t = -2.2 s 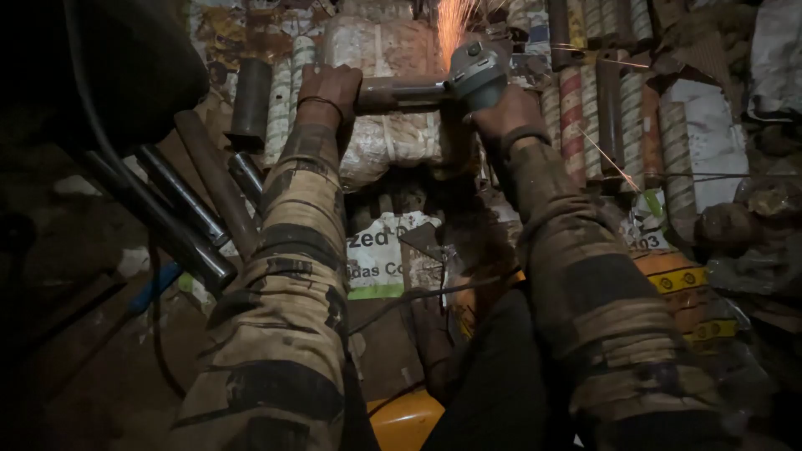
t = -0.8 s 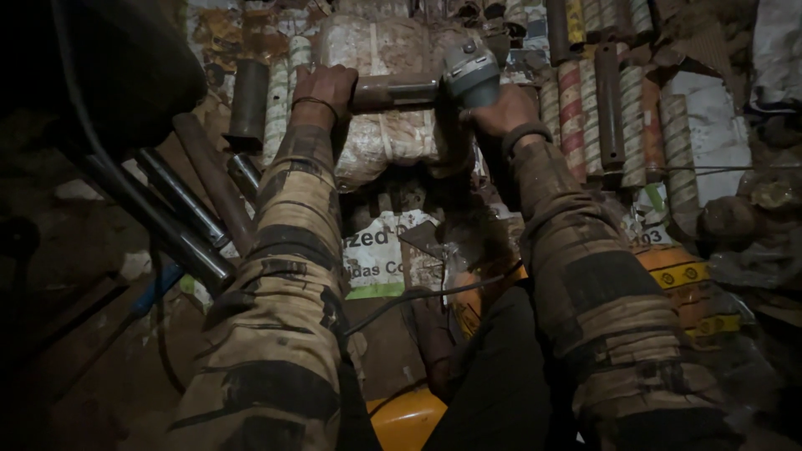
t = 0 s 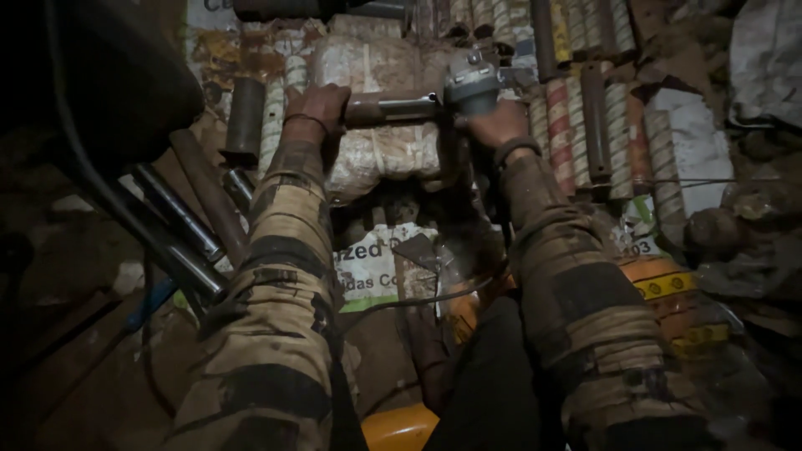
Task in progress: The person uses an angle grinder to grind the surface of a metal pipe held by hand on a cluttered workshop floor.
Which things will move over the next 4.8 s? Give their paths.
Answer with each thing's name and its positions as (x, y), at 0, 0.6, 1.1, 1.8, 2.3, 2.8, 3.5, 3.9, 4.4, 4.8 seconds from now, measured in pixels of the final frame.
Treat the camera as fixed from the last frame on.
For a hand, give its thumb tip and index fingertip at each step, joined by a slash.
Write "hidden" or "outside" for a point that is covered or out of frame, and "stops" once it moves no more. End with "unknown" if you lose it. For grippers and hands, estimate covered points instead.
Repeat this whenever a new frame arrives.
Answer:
grey angle grinder: (476, 98) (469, 101) (463, 100) (474, 102) (466, 102) (458, 104) (507, 92) (516, 99) (492, 109) (483, 108)
left hand: (339, 127)/(344, 105) (336, 118)/(341, 99) (334, 119)/(342, 106) (332, 115)/(341, 105) (333, 119)/(341, 103) (330, 112)/(342, 100) (335, 111)/(344, 94) (332, 131)/(343, 98) (330, 115)/(344, 93) (331, 120)/(342, 98)
right hand: (460, 121)/(482, 117) (455, 127)/(478, 120) (449, 134)/(482, 114) (465, 128)/(491, 121) (459, 131)/(482, 124) (448, 129)/(475, 124) (487, 115)/(511, 109) (506, 120)/(524, 123) (478, 131)/(503, 103) (470, 131)/(508, 108)

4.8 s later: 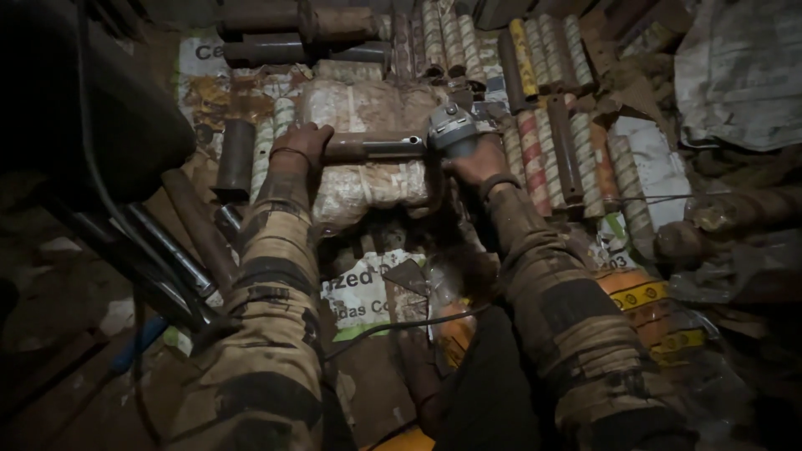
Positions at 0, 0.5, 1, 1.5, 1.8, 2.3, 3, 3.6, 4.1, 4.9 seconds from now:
right hand: (448, 163)/(482, 141) (436, 161)/(467, 149) (435, 162)/(466, 146) (452, 158)/(475, 148) (456, 152)/(467, 149) (446, 163)/(473, 139) (450, 164)/(472, 142) (457, 153)/(466, 143) (455, 158)/(480, 137) (444, 165)/(465, 156)

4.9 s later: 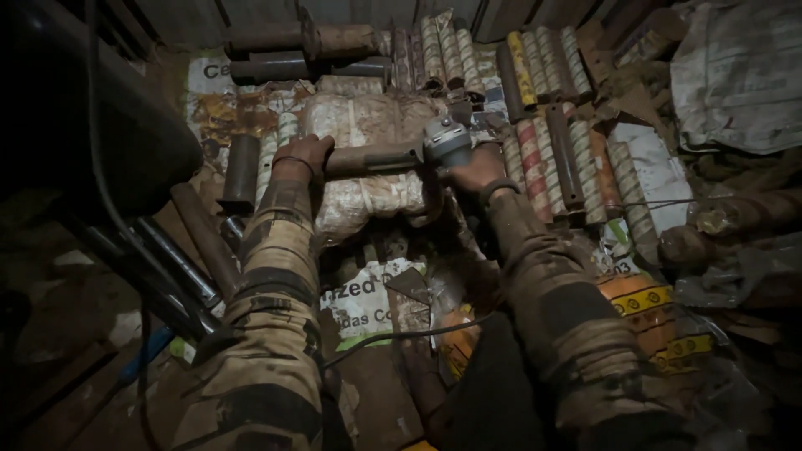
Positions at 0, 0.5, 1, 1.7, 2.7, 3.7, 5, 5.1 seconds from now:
grey angle grinder: (452, 150) (456, 151) (463, 150) (466, 147) (438, 151) (430, 150) (411, 153) (411, 153)
right hand: (446, 172)/(466, 163) (447, 171)/(467, 163) (453, 164)/(468, 148) (457, 167)/(471, 155) (434, 171)/(449, 169) (428, 169)/(442, 166) (407, 175)/(422, 156) (407, 172)/(418, 155)

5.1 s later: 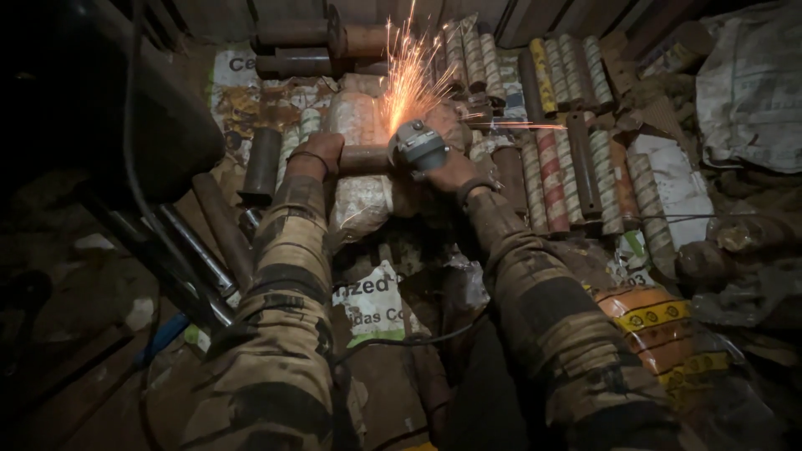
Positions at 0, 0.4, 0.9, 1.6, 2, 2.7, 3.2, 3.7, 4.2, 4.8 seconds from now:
grey angle grinder: (426, 154) (460, 153) (452, 154) (475, 151) (463, 151) (470, 150) (430, 154) (426, 155) (498, 155) (481, 149)
left hand: (332, 164)/(337, 151) (331, 166)/(333, 154) (329, 164)/(333, 153) (324, 164)/(329, 154) (325, 167)/(332, 152) (324, 172)/(331, 157) (325, 169)/(331, 156) (328, 169)/(333, 155) (327, 168)/(331, 154) (330, 182)/(332, 155)
right hand: (421, 174)/(433, 157) (450, 175)/(460, 166) (447, 177)/(470, 170) (464, 168)/(491, 159) (454, 172)/(474, 172) (462, 173)/(481, 168) (421, 178)/(439, 156) (420, 175)/(433, 156) (483, 179)/(493, 173) (470, 169)/(491, 154)

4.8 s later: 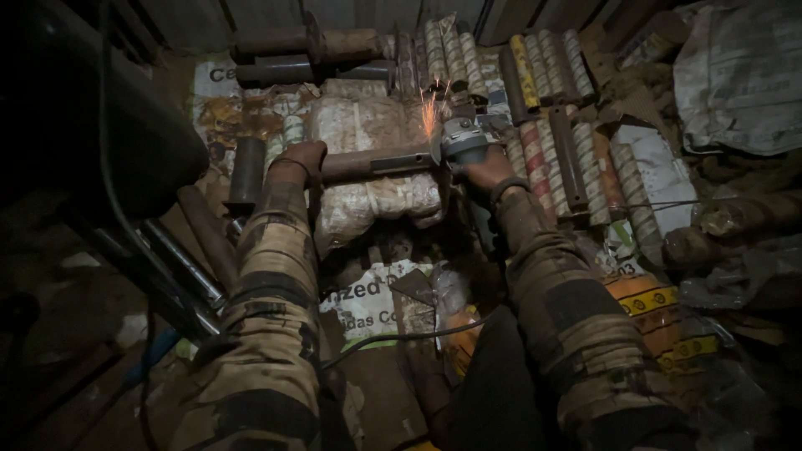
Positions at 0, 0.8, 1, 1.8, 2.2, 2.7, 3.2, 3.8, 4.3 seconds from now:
grey angle grinder: (467, 149) (425, 157) (414, 157) (484, 154) (468, 150) (451, 155) (414, 159) (484, 154) (475, 154)
right hand: (457, 169)/(477, 153) (424, 181)/(443, 171) (413, 177)/(427, 160) (473, 179)/(488, 175) (459, 174)/(481, 157) (444, 177)/(456, 169) (407, 183)/(424, 159) (472, 179)/(485, 173) (465, 179)/(476, 172)

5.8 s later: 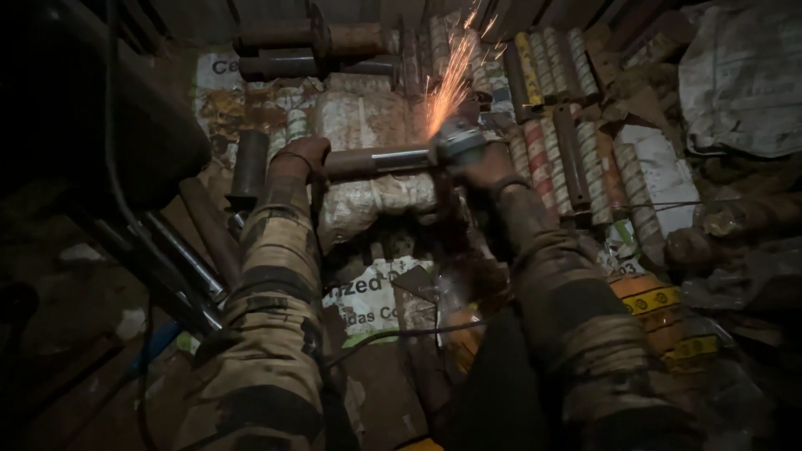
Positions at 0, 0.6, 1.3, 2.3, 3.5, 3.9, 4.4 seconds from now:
grey angle grinder: (464, 148) (469, 148) (443, 154) (482, 149) (434, 159) (413, 161) (496, 156)
right hand: (454, 172)/(471, 160) (460, 169)/(482, 149) (444, 174)/(456, 169) (466, 173)/(487, 163) (436, 178)/(451, 172) (411, 185)/(427, 159) (486, 179)/(494, 182)

